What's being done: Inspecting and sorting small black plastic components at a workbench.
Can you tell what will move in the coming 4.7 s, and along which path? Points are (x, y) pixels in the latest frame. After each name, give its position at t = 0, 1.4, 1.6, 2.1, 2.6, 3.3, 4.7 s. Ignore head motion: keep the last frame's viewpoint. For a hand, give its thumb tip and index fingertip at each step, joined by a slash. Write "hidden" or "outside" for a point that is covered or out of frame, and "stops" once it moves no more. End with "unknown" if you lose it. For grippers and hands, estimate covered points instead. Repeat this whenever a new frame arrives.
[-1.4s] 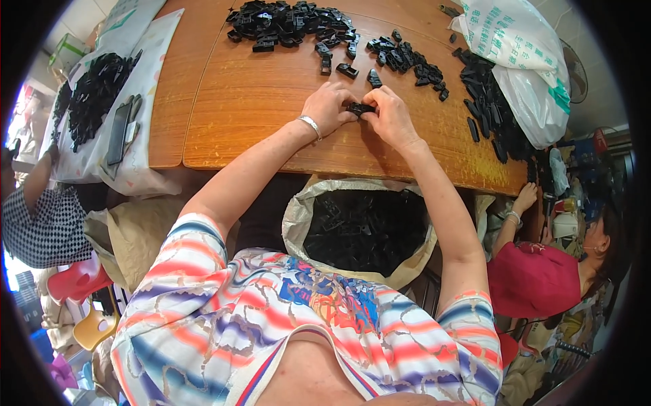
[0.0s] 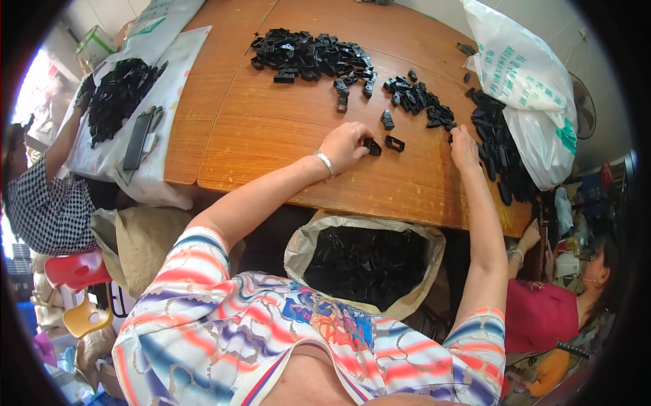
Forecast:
black plastic housing: (372, 147) (371, 159) (371, 161) (369, 163) hidden hidden hidden
black plastic housing: (342, 104) (342, 104) (342, 104) (342, 104) (341, 98) (343, 122) (341, 151)
small black plastic insert: (451, 137) (382, 159) (377, 159) hidden hidden hidden hidden
small black plastic insert: hidden hidden hidden hidden hidden (368, 101) (356, 150)
left hand: (366, 146)/(369, 136) (365, 161)/(367, 149) (365, 159)/(368, 148) (367, 162)/(370, 152) (352, 106)/(337, 92) (340, 125)/(339, 118) (341, 153)/(341, 144)
right hand: (454, 138)/(455, 137) (383, 163)/(380, 151) (382, 163)/(379, 155) (377, 168)/(378, 152) (361, 197)/(363, 189) (366, 107)/(371, 96) (356, 155)/(358, 146)

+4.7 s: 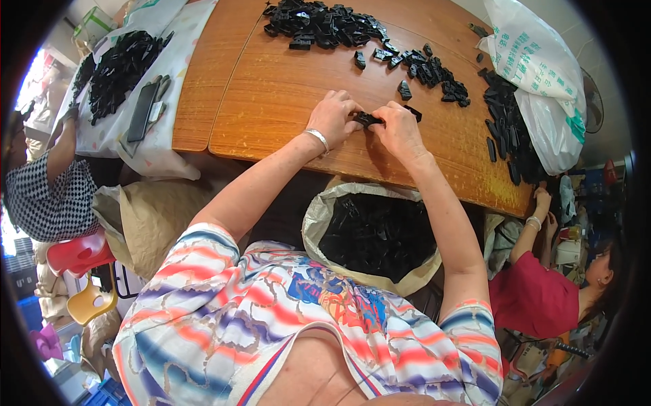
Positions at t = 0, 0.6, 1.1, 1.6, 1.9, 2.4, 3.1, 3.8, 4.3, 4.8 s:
black plastic housing: (361, 119) (387, 195) hidden hidden hidden hidden hidden hidden hidden hidden
black plastic housing: (413, 114) (413, 114) (411, 124) (401, 132) (404, 132) (401, 130) (400, 132) hidden hidden hidden
black plastic housing: (404, 90) (404, 90) (404, 90) (404, 90) (404, 90) (404, 90) (404, 90) (404, 90) (402, 96) (395, 114)
small black plastic insert: hidden hidden (448, 91) (431, 118) (433, 119) (409, 131) (402, 134) hidden hidden hidden
left hand: (358, 122)/(358, 113) (379, 131)/(386, 114) (401, 127)/(403, 118) (392, 134)/(396, 122) (392, 132)/(394, 121) (392, 131)/(393, 122) (392, 135)/(392, 124) (390, 133)/(389, 125) (397, 95)/(403, 90) (393, 123)/(398, 105)
right hand: (373, 125)/(375, 116) (380, 203)/(382, 190) (444, 104)/(443, 95) (431, 109)/(431, 102) (431, 122)/(436, 114) (408, 136)/(410, 125) (404, 140)/(405, 127) (418, 228)/(419, 221) (445, 119)/(445, 116) (433, 95)/(440, 92)

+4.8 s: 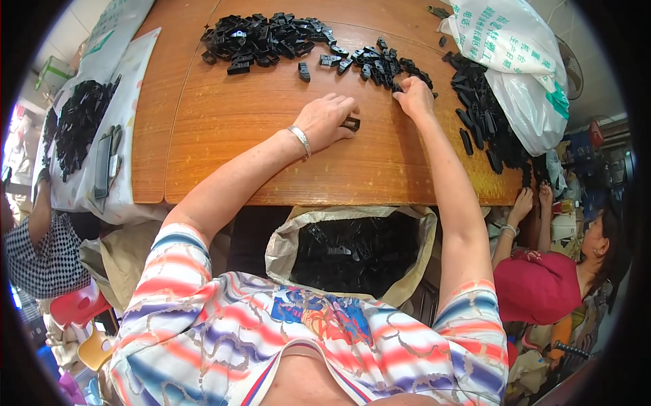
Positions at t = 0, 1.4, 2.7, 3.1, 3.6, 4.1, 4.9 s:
black plastic housing: (304, 72) (304, 72) (336, 110) (332, 117) (330, 118) hidden hidden
black plastic housing: (329, 61) (329, 61) (329, 61) (329, 61) (329, 61) (334, 83) (342, 124)
small black plastic insert: (398, 88) (346, 119) hidden hidden hidden hidden hidden
small black plastic insert: hidden hidden (387, 83) (354, 110) (337, 118) hidden hidden
left hand: (351, 132)/(353, 113) (340, 125)/(340, 112) (332, 106)/(332, 103) (333, 124)/(328, 109) (330, 120)/(326, 109) (329, 58)/(329, 48) (335, 129)/(337, 112)
right hand: (394, 91)/(402, 85) (351, 125)/(350, 110) (389, 86)/(385, 77) (356, 117)/(355, 105) (343, 122)/(336, 112) (374, 254)/(371, 239) (409, 121)/(423, 116)

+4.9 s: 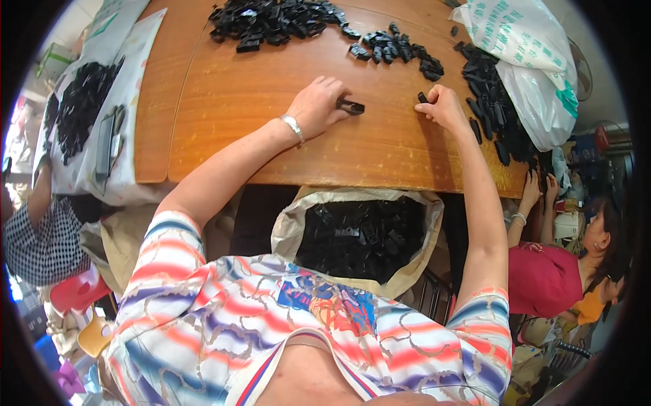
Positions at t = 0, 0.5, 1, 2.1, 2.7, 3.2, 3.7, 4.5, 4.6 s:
black plastic housing: (359, 52) (359, 52) (359, 52) (339, 91) (338, 93) (333, 92) (333, 91) hidden hidden
small black plastic insert: (422, 98) (355, 104) (349, 104) hidden hidden hidden hidden hidden hidden
small black plastic insert: hidden hidden hidden (370, 61) (362, 97) (353, 87) (342, 91) hidden hidden
left hand: (343, 112)/(346, 94) (341, 113)/(340, 99) (340, 106)/(340, 93) (339, 101)/(343, 85) (337, 98)/(333, 86) (334, 96)/(332, 86) (333, 96)/(333, 85) (333, 41)/(345, 29) (337, 37)/(349, 26)
right hand: (417, 107)/(432, 103) (356, 108)/(355, 99) (354, 112)/(349, 96) (372, 61)/(367, 53) (370, 92)/(372, 86) (355, 91)/(358, 81) (348, 96)/(349, 92) (382, 226)/(383, 211) (382, 218)/(384, 204)

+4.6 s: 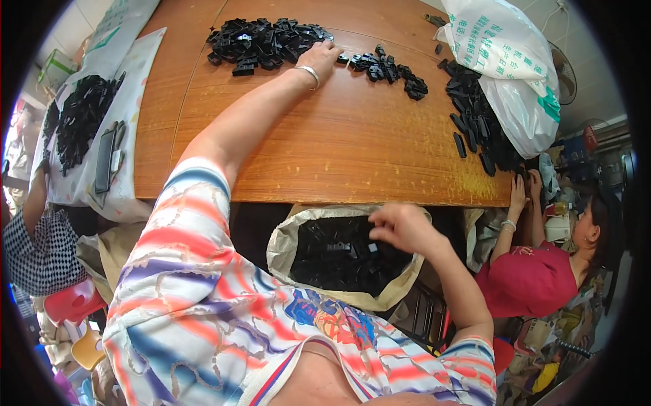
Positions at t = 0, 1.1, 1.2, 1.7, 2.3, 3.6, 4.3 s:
black plastic housing: (343, 59) (322, 92) (326, 115) (322, 120) (343, 179) hidden hidden
black plastic housing: hidden (331, 72) (331, 72) (331, 72) (331, 72) (337, 129) (331, 123)
small black plastic insert: hidden (354, 121) (360, 129) (336, 120) hidden hidden hidden
left hand: (330, 60)/(342, 49) (317, 97)/(315, 83) (322, 119)/(323, 99) (320, 125)/(319, 114) (318, 117)/(330, 105) (329, 134)/(332, 121) (328, 128)/(327, 117)
right hand: (374, 232)/(375, 219) (351, 125)/(357, 117) (360, 137)/(365, 128) (332, 124)/(331, 114) (349, 185)/(347, 173) (351, 99)/(361, 98) (343, 124)/(345, 115)

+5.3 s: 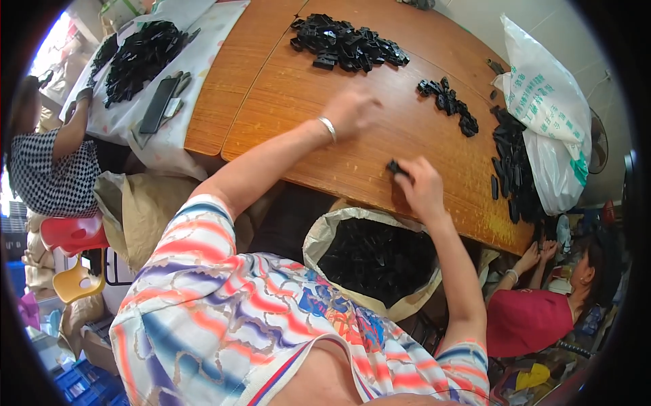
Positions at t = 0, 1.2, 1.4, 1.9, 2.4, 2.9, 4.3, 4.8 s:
black plastic housing: hidden (368, 110) (369, 109) (368, 109) (381, 173) hidden hidden hidden
black plastic housing: hidden (352, 71) (352, 71) (352, 71) (356, 73) (363, 89) (367, 132) (361, 130)
small black plastic insert: hidden (419, 97) (384, 106) (376, 110) hidden hidden hidden hidden
small black plastic insert: hidden (420, 81) (420, 81) (420, 81) (420, 81) (420, 81) (394, 136) (365, 131)
left hand: (373, 115)/(376, 104) (363, 114)/(361, 100) (362, 113)/(361, 102) (362, 112)/(361, 104) (354, 78)/(358, 69) (362, 95)/(359, 83) (357, 133)/(356, 122) (356, 134)/(356, 123)
right hand: (400, 176)/(400, 163) (418, 103)/(423, 96) (384, 112)/(386, 103) (377, 113)/(375, 104) (383, 182)/(385, 172) (422, 152)/(423, 149) (393, 139)/(395, 131) (369, 138)/(368, 128)

